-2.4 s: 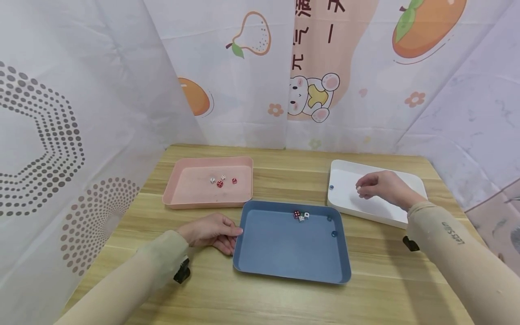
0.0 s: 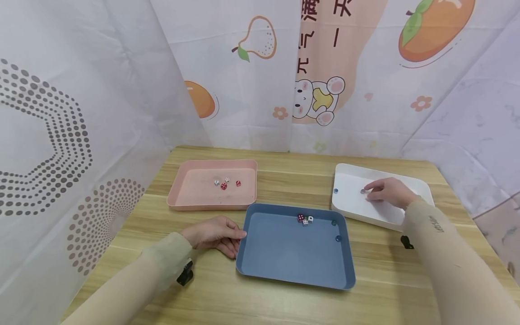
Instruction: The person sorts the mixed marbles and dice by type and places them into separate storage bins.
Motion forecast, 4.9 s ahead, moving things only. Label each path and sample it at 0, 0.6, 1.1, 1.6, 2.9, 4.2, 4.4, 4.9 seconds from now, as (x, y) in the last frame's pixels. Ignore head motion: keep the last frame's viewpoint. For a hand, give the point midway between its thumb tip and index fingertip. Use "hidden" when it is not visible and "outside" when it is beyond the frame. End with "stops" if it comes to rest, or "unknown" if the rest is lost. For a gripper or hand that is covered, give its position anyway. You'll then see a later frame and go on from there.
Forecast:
green glass marble: (306, 217) (306, 217) (306, 217) (306, 217) (308, 224) (309, 224) (310, 221) (326, 206)
right hand: (367, 196) (364, 188) (334, 200) (313, 217) (306, 231) (307, 228) (308, 225) (323, 207)

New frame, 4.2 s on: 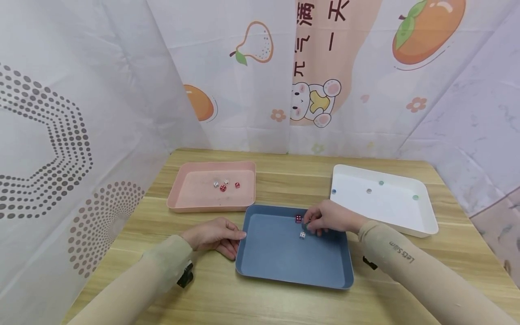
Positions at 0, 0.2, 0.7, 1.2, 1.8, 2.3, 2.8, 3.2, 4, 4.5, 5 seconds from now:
green glass marble: (306, 224) (307, 220) (322, 205) (345, 192) (355, 192) (356, 192) (359, 197) (369, 182) stops
right hand: (305, 229) (306, 225) (321, 207) (347, 194) (358, 194) (358, 196) (362, 199) (360, 190) (315, 211) (309, 222) (307, 226)

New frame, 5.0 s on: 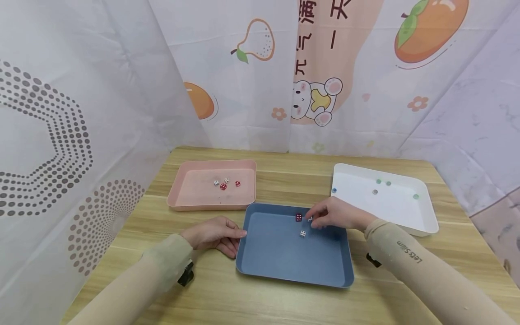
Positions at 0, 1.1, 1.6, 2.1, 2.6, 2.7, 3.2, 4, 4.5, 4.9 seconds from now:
small white die: (302, 233) (302, 233) (302, 233) (301, 228) (291, 203) (287, 198) (270, 182) (250, 179) (246, 185) (247, 190)
right hand: (308, 225) (303, 234) (301, 236) (300, 232) (289, 207) (286, 201) (267, 184) (248, 182) (242, 188) (243, 191)

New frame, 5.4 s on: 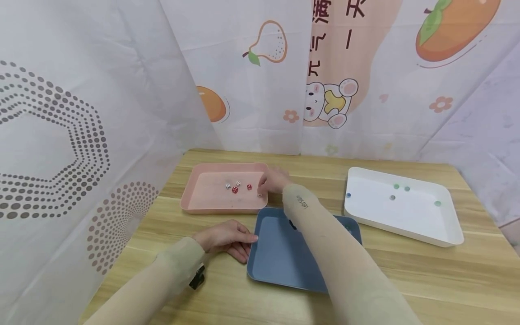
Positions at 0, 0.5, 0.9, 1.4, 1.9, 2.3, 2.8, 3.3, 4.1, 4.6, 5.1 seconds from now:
red die: (311, 222) (311, 222) (311, 222) (311, 222) (311, 222) (311, 222) (311, 222) (312, 223) (311, 225) (307, 221) (278, 205)
left hand: (253, 247) (252, 248) (253, 247) (252, 247) (258, 231) (298, 224) (310, 226) (312, 228) (312, 232) (307, 228) (277, 208)
right hand: (256, 192) (275, 178) (302, 177) (332, 193) (366, 230) (368, 246) (364, 250) stops

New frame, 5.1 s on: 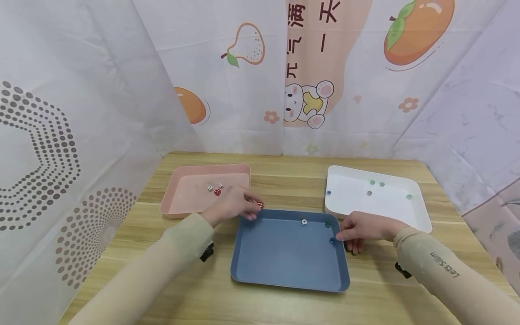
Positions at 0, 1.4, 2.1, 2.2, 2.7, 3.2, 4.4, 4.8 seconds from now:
red die: (260, 205) (208, 186) stops
left hand: (260, 208) (206, 191) (202, 185) (202, 184) (202, 186) (201, 183) (278, 204) (291, 219)

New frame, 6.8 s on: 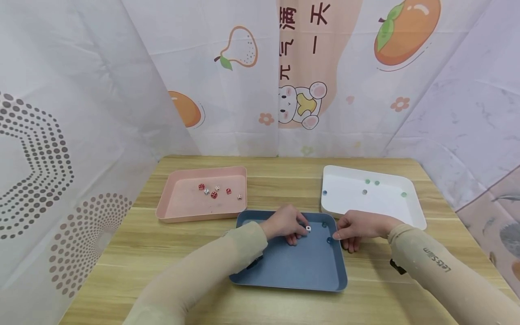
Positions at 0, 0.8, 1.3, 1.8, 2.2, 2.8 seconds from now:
white die: (308, 227) (294, 219) (262, 195) (241, 182) (236, 181) (236, 184)
left hand: (308, 234) (293, 224) (260, 199) (238, 185) (232, 183) (234, 187)

